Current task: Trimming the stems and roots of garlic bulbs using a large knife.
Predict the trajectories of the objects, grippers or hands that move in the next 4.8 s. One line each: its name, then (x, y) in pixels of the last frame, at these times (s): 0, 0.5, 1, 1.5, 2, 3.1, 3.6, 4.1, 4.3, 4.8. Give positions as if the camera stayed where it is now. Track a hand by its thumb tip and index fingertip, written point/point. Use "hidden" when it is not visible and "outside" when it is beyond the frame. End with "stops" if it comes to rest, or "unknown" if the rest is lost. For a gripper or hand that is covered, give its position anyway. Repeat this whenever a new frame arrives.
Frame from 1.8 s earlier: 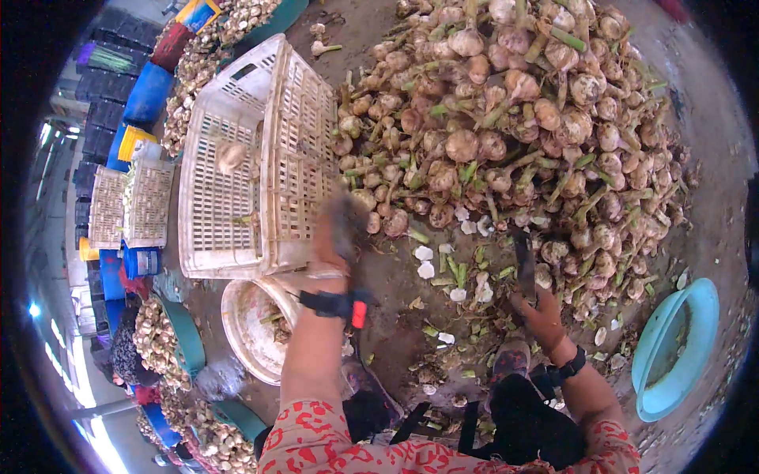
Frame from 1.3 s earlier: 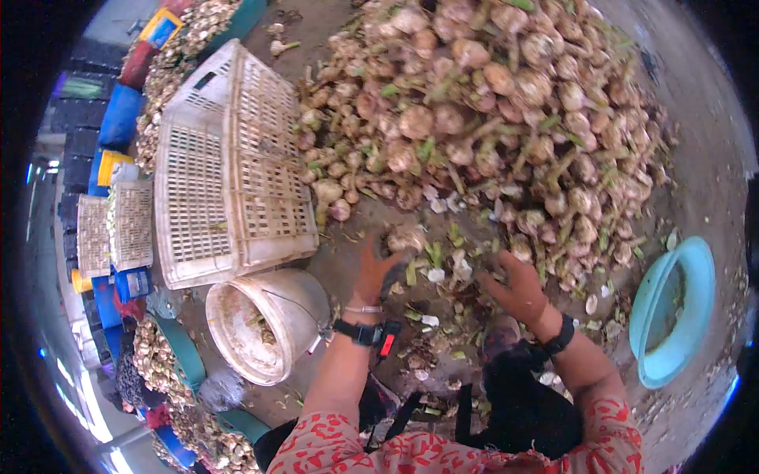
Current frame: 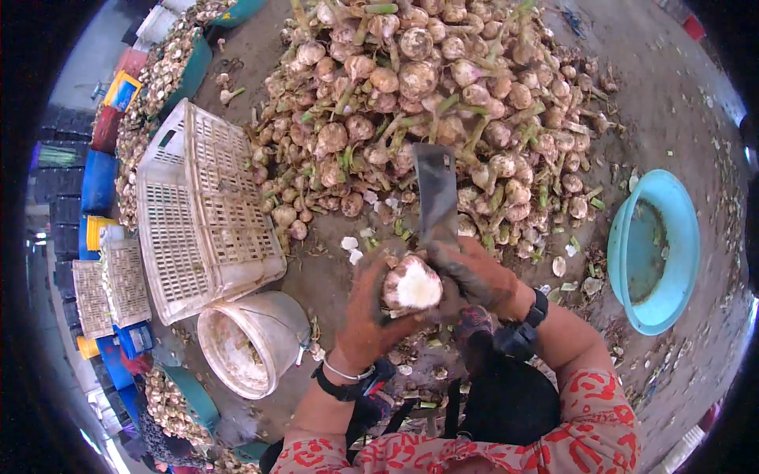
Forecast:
large knife: (436, 196) (434, 278) (444, 226) (425, 226) (384, 274) (442, 209) (448, 235) (445, 235) (458, 234) (446, 235)
garlic bulb: (413, 284) (357, 281) hidden hidden hidden hidden hidden hidden hidden hidden
garlic bulb: hidden hidden hidden (331, 214) (380, 260) (409, 288) (280, 290) hidden hidden hidden
left hand: (419, 322)/(382, 260) (360, 297)/(349, 271) (291, 222)/(266, 214) (333, 226)/(309, 214) (384, 287)/(373, 252) (401, 291)/(400, 269) (265, 274)/(252, 258) (369, 266)/(368, 248) (373, 263)/(371, 247) (351, 258)/(346, 248)
right hand: (427, 267)/(415, 249) (451, 288)/(458, 271) (447, 259)/(451, 252) (426, 262)/(431, 252) (420, 289)/(419, 266) (430, 274)/(422, 257) (457, 265)/(467, 250) (453, 266)/(456, 255) (461, 266)/(463, 256) (454, 268)/(458, 256)

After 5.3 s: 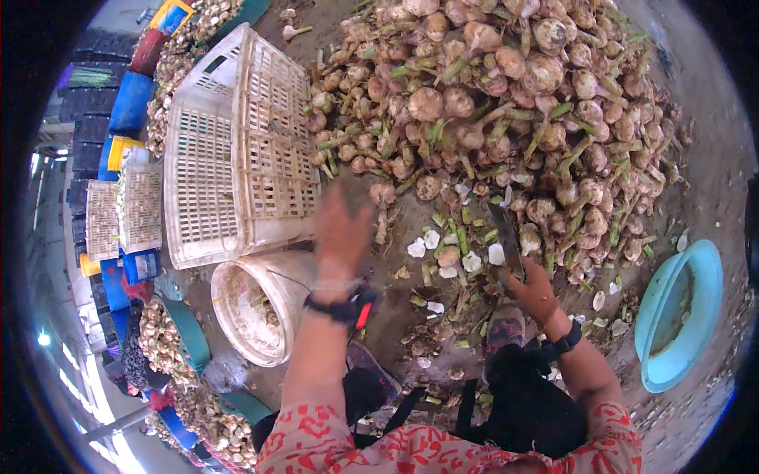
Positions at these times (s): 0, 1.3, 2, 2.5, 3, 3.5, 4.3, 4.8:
large knife: (506, 241) (463, 264) (504, 265) (510, 242) (463, 282) (459, 292) (512, 292) (544, 227)
garlic bulb: (382, 194) (520, 380) (420, 291) hidden hidden hidden hidden hidden
garlic bulb: (448, 256) (448, 256) (448, 256) (442, 256) (463, 267) (474, 289) (470, 311) hidden
left hand: (361, 207)/(334, 186) (482, 412)/(506, 340) (348, 269)/(390, 244) (451, 266)/(430, 246) (449, 299)/(456, 279) (463, 307)/(468, 286) (459, 308)/(462, 284) (478, 172)/(452, 130)
right hand: (507, 274)/(512, 263) (479, 293)/(492, 276) (505, 288)/(513, 272) (506, 280)/(512, 268) (495, 306)/(502, 286) (488, 310)/(495, 286) (505, 306)/(509, 283) (532, 264)/(536, 252)

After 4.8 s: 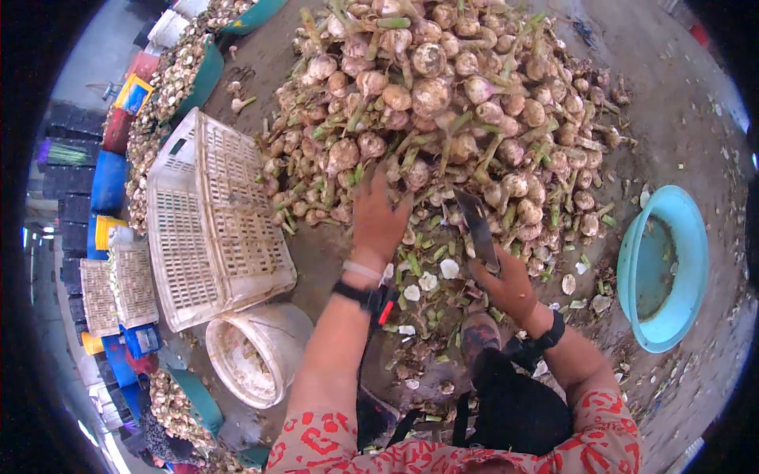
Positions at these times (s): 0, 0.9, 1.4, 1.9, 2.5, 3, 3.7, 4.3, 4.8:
large knife: (478, 231) (462, 285) (433, 300) (464, 225) (475, 243) (441, 259) (413, 303) (464, 228) (471, 272)
garlic bulb: hidden (423, 278) (420, 286) (438, 306) (212, 273) hidden hidden hidden hidden
garlic bulb: hidden (348, 272) (348, 272) (348, 272) (348, 272) (363, 264) (399, 295) (431, 300) (225, 291)
left hand: (405, 199)/(376, 170) (434, 301)/(420, 268) (421, 316)/(407, 289) (448, 326)/(419, 272) (246, 276)/(224, 261) (366, 278)/(350, 266) (409, 320)/(397, 293) (430, 322)/(401, 275) (203, 285)/(211, 271)
right hand: (474, 267)/(478, 256) (460, 299)/(462, 275) (462, 314)/(465, 294) (457, 288)/(440, 273) (479, 281)/(483, 266) (448, 293)/(452, 282) (447, 314)/(447, 296) (447, 285)/(437, 280) (465, 290)/(474, 277)

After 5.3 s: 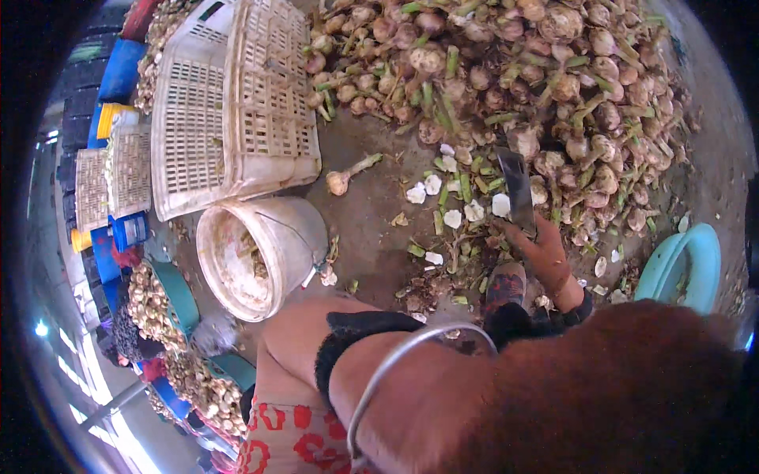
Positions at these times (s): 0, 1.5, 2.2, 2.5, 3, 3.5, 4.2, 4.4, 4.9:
large knife: (517, 192) (516, 192) (451, 227) (479, 216) (557, 170) (516, 187) (514, 158) (531, 197) (460, 230)
garlic bulb: (337, 182) (324, 181) (456, 206) (518, 280) (530, 244) (142, 187) hidden hidden hidden
garlic bulb: hidden hidden hidden hidden hidden hidden (430, 57) (469, 149) (463, 208)
left hand: outside/(665, 440) (330, 197)/(320, 190) (440, 240)/(440, 210) (489, 288)/(482, 241) (490, 258)/(467, 203) (253, 162)/(260, 126) (426, 86)/(403, 67) (442, 180)/(436, 148) (464, 239)/(453, 199)
right hand: (502, 230)/(502, 222) (508, 232)/(509, 218) (490, 256)/(495, 229) (494, 242)/(504, 230) (531, 233)/(517, 217) (513, 227)/(517, 216) (505, 198)/(508, 185) (518, 208)/(529, 189) (502, 252)/(507, 230)

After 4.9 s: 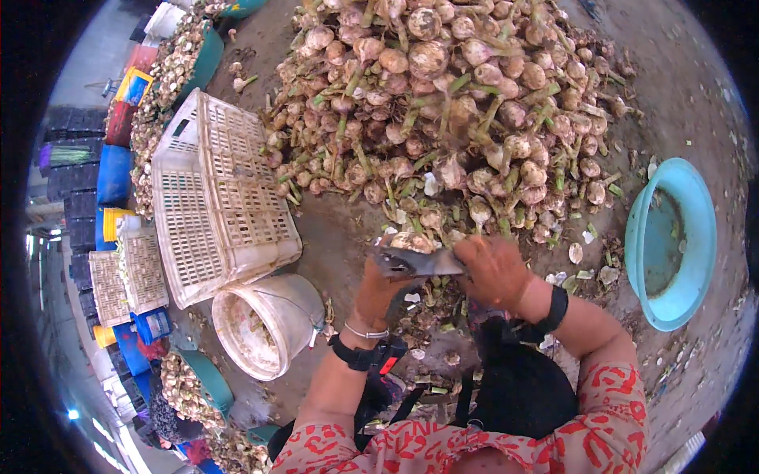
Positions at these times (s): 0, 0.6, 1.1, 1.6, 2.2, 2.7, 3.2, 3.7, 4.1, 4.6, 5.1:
large knife: (419, 262) (496, 177) (467, 219) (474, 204) (468, 199) (436, 259) (455, 221) (469, 246) (479, 201) (468, 198) (422, 252)
garlic bulb: (413, 243) (454, 252) (237, 274) hidden hidden hidden hidden hidden hidden hidden hidden
garlic bulb: (375, 192) (375, 192) (375, 192) (384, 191) (438, 238) (437, 244) (468, 288) (430, 277) (203, 214) hidden hidden
garlic bulb: hidden hidden hidden hidden (376, 191) (376, 191) (376, 191) (376, 191) (376, 191) (382, 199) (415, 231)
left hand: (418, 269)/(404, 238) (450, 275)/(417, 230) (227, 279)/(239, 234) (400, 199)/(380, 188) (445, 259)/(417, 228) (441, 274)/(435, 247) (479, 318)/(453, 250) (406, 262)/(417, 244) (339, 245)/(329, 222) (378, 226)/(379, 213) (412, 264)/(411, 242)
right hand: (463, 271)/(460, 250) (475, 237)/(463, 228) (472, 255)/(478, 241) (474, 240)/(477, 228) (457, 246)/(456, 226) (472, 281)/(476, 257) (468, 253)/(472, 241) (468, 255)/(475, 239) (480, 238)/(486, 229) (469, 234)/(477, 223) (463, 270)/(463, 245)

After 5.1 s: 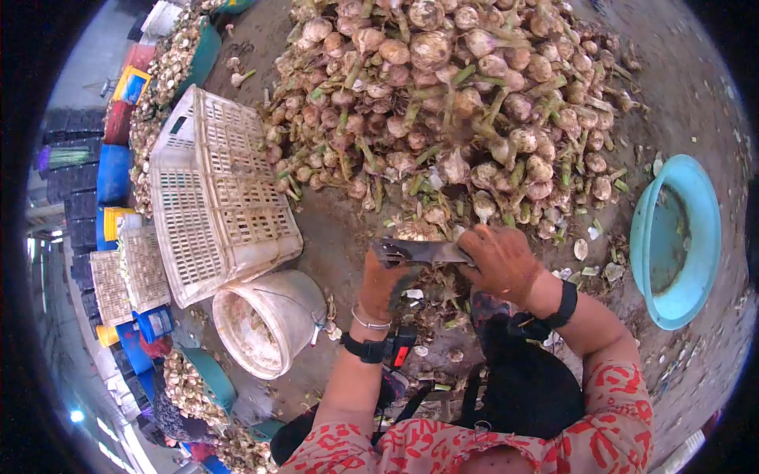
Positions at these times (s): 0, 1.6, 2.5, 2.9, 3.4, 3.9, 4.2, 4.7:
large knife: (421, 251) (460, 193) (457, 252) (448, 243) (463, 180) (494, 188) (495, 201) (505, 207)
garlic bulb: (413, 233) (173, 250) hidden hidden hidden hidden hidden hidden
garlic bulb: hidden hidden (424, 250) (453, 282) (437, 251) (180, 240) hidden hidden
left hand: (412, 263)/(410, 241) (317, 224)/(303, 208) (438, 271)/(420, 239) (463, 315)/(445, 265) (452, 269)/(421, 226) (243, 253)/(262, 229) (452, 310)/(447, 288) (459, 312)/(457, 295)
right hand: (463, 269)/(464, 244) (462, 234)/(468, 223) (462, 264)/(467, 246) (473, 277)/(478, 257) (465, 239)/(459, 223) (484, 238)/(481, 224) (493, 247)/(489, 229) (497, 246)/(500, 235)

